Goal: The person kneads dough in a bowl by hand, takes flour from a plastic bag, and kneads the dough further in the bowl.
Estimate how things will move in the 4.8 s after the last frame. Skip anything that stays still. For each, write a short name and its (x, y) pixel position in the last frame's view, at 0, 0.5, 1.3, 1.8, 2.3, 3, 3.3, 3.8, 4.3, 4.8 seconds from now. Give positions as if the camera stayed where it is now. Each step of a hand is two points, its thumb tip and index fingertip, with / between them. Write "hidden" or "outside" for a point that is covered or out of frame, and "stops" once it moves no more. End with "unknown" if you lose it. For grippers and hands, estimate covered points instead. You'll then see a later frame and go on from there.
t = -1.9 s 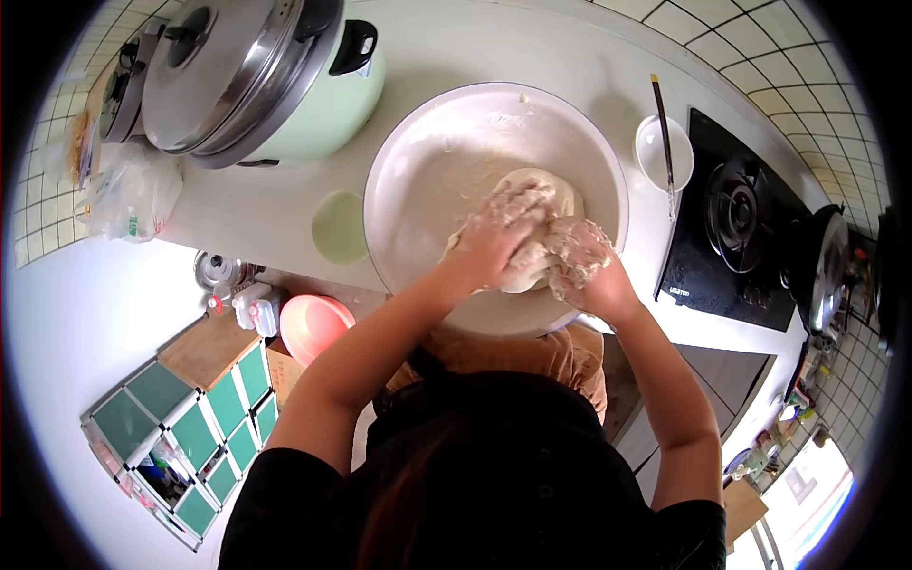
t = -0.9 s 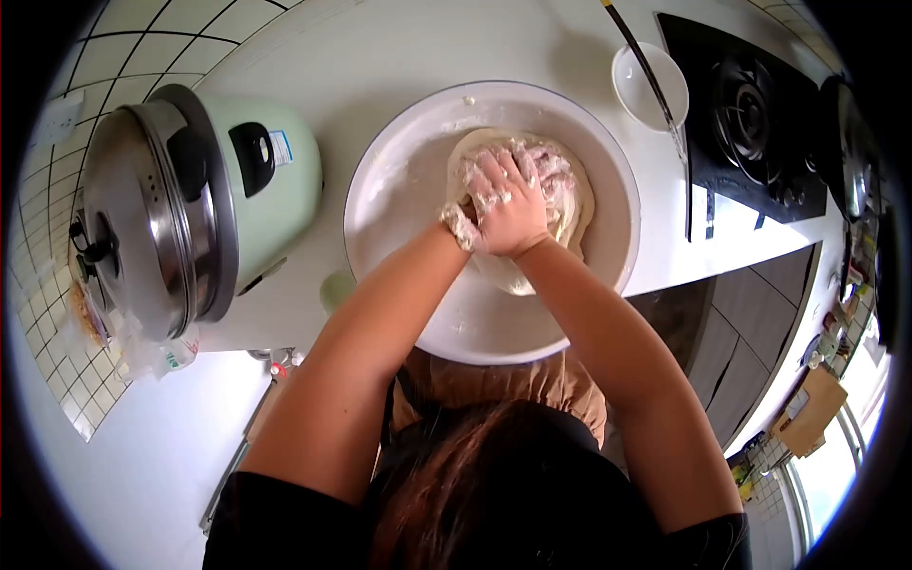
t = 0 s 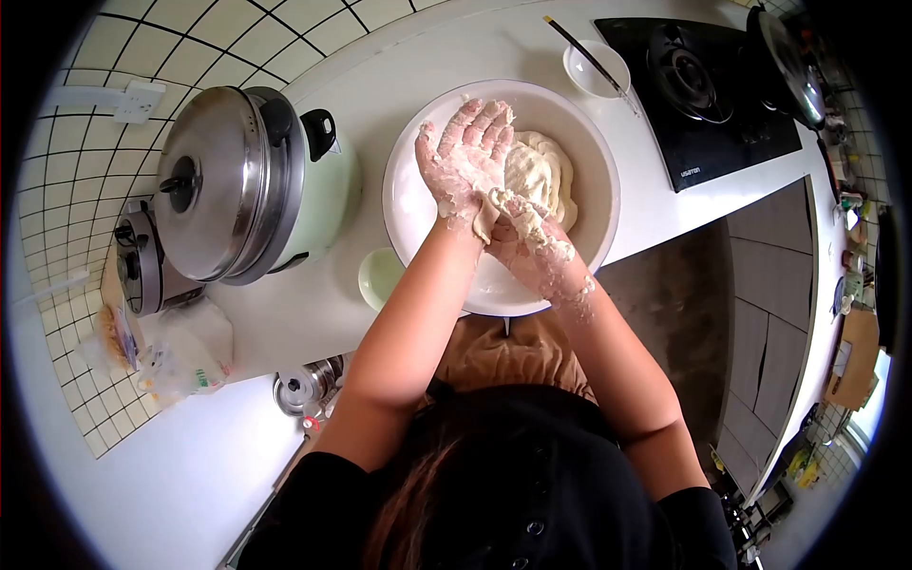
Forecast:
left hand: (424, 121)/(476, 103) (440, 146)/(498, 128) (421, 164)/(473, 151) (430, 180)/(475, 171) (407, 211)/(441, 197) (454, 222)/(456, 239) (524, 212)/(521, 198) (554, 188)/(564, 206) (566, 194)/(561, 188) (525, 182)/(543, 204)
right hand: (507, 199)/(478, 190) (490, 257)/(483, 238) (572, 194)/(573, 175) (558, 229)/(548, 202) (547, 242)/(541, 193) (558, 218)/(553, 208) (549, 221)/(545, 188) (538, 225)/(529, 180) (535, 197)/(539, 151) (545, 175)/(506, 174)

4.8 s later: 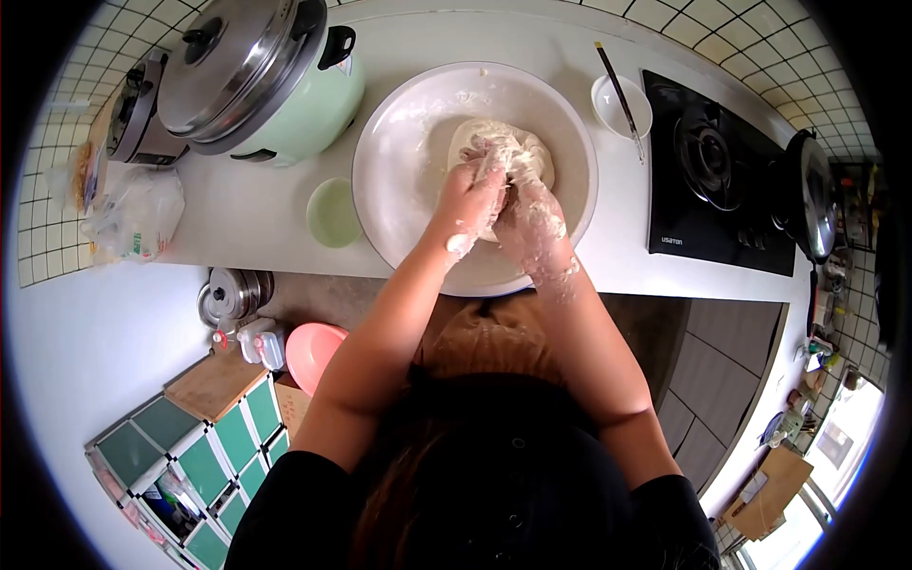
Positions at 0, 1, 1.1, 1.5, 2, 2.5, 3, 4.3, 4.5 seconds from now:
left hand: (498, 155)/(508, 185) (532, 167)/(495, 121) (531, 174)/(501, 122) (532, 214)/(533, 172) (516, 243)/(509, 221) (464, 252)/(454, 231) (407, 189)/(411, 189) (477, 155)/(473, 132) (492, 178)/(491, 140)
right hand: (520, 156)/(485, 144) (555, 147)/(521, 154) (565, 150)/(539, 170) (561, 154)/(529, 185) (522, 202)/(511, 221) (542, 166)/(536, 199) (474, 150)/(478, 120) (493, 136)/(498, 122) (470, 153)/(475, 121)

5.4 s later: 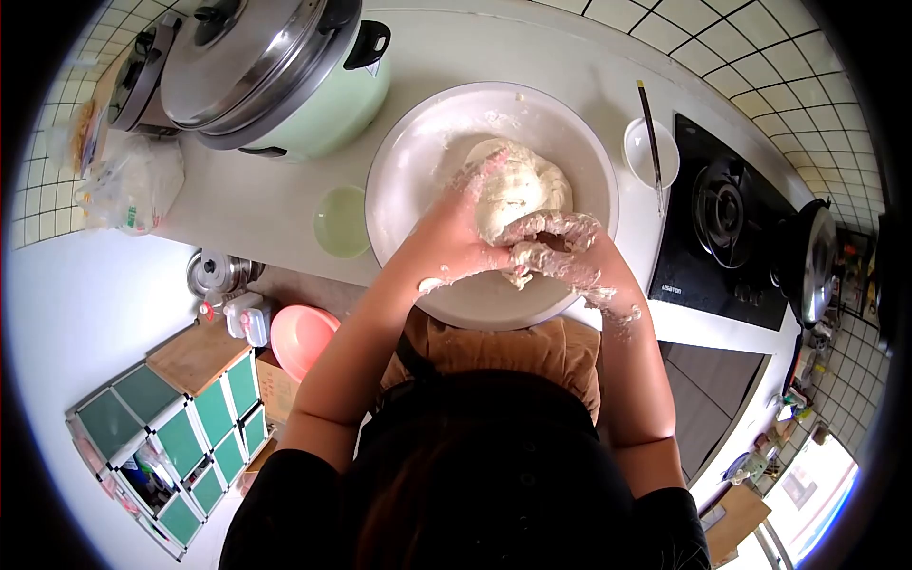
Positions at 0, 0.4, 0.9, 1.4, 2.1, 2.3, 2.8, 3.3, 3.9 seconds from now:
left hand: (514, 254)/(503, 161) (447, 183)/(462, 164) (365, 177)/(417, 160) (471, 183)/(501, 143) (506, 154)/(516, 108) (471, 130)/(506, 115) (440, 145)/(480, 119) (462, 132)/(493, 116) (487, 169)/(511, 139)
right hand: (525, 251)/(514, 238) (594, 196)/(591, 181) (532, 213)/(541, 186) (508, 174)/(466, 167) (523, 197)/(494, 180) (505, 195)/(506, 155) (451, 202)/(475, 146) (474, 172)/(490, 132) (444, 192)/(463, 145)

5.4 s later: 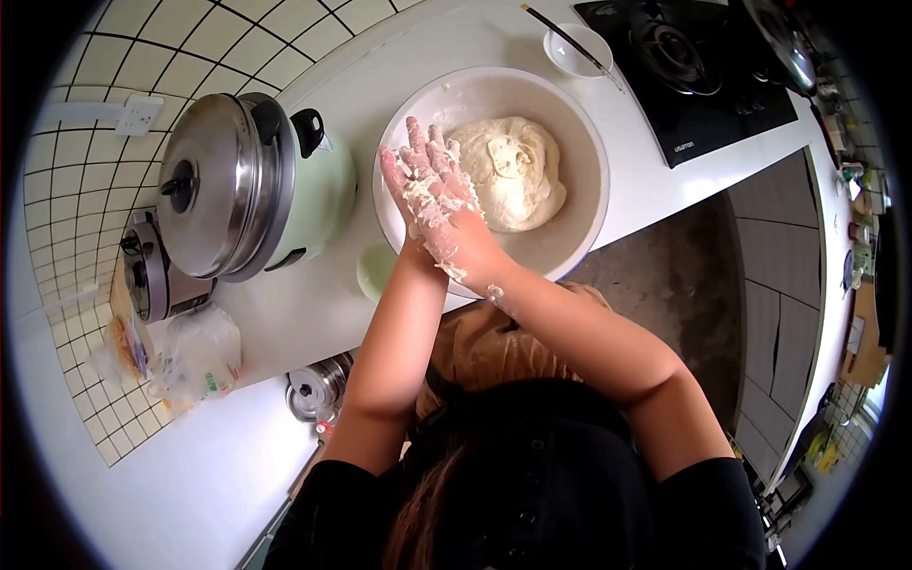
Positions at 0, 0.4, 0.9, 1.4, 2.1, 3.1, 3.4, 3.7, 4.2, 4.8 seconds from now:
left hand: (383, 150)/(425, 122) (391, 163)/(449, 137) (378, 151)/(413, 109) (405, 141)/(431, 114) (416, 149)/(441, 132) (466, 187)/(465, 175) (441, 207)/(458, 154) (420, 193)/(428, 170) (425, 174)/(439, 188) (474, 168)/(470, 138)
right hand: (414, 203)/(407, 161) (457, 125)/(461, 104) (396, 167)/(399, 114) (415, 186)/(415, 143) (426, 172)/(427, 155) (455, 164)/(437, 165) (471, 167)/(444, 172) (481, 171)/(489, 176) (483, 141)/(482, 168) (479, 130)/(466, 118)

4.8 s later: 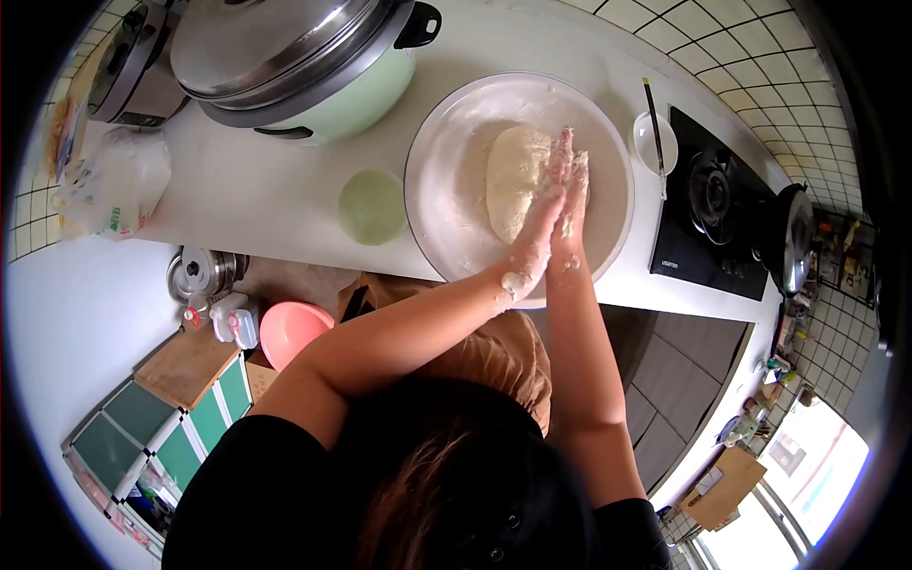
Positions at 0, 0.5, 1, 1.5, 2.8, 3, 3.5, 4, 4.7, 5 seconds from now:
left hand: (567, 188)/(561, 154) (504, 125)/(542, 130) (492, 142)/(544, 151) (480, 106)/(537, 108) (497, 65)/(578, 74) (520, 85)/(594, 83) (502, 93)/(578, 92) (484, 83)/(572, 91) (487, 138)/(515, 126) (528, 140)/(537, 164)
right hand: (581, 157)/(563, 133) (537, 169)/(525, 136) (570, 162)/(568, 137) (560, 148)/(553, 128) (546, 190)/(542, 141) (581, 151)/(551, 134) (558, 171)/(542, 147) (551, 190)/(529, 165) (496, 185)/(520, 139) (586, 176)/(581, 161)

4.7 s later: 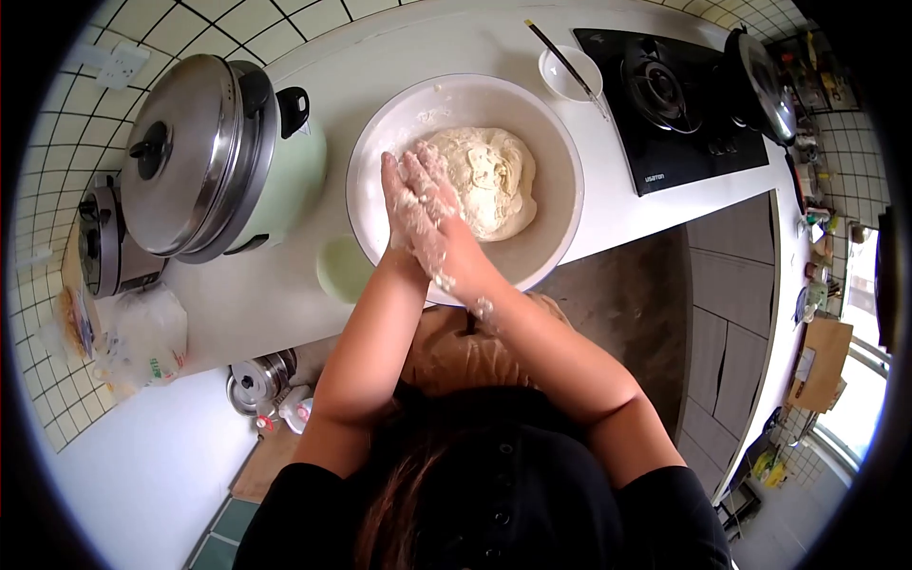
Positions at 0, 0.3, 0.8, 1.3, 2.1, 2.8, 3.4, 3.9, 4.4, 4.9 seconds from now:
lump of pale dough: (482, 181) (479, 180) (481, 181) (475, 172) (476, 184) (509, 200) (504, 222) (486, 240) (484, 244) (485, 248)
left hand: (389, 170)/(417, 142) (411, 155)/(450, 164) (466, 142)/(468, 125) (457, 140)/(454, 120) (394, 153)/(404, 152) (500, 177)/(481, 159) (509, 236)/(492, 209) (424, 208)/(427, 194) (488, 234)/(430, 220) (485, 237)/(432, 221)
right hand: (402, 209)/(401, 159) (496, 148)/(490, 136) (479, 153)/(491, 127) (458, 143)/(467, 114) (424, 154)/(426, 123) (522, 241)/(508, 219) (505, 189)/(503, 181) (465, 277)/(456, 258) (535, 278)/(511, 258) (505, 222)/(506, 228)

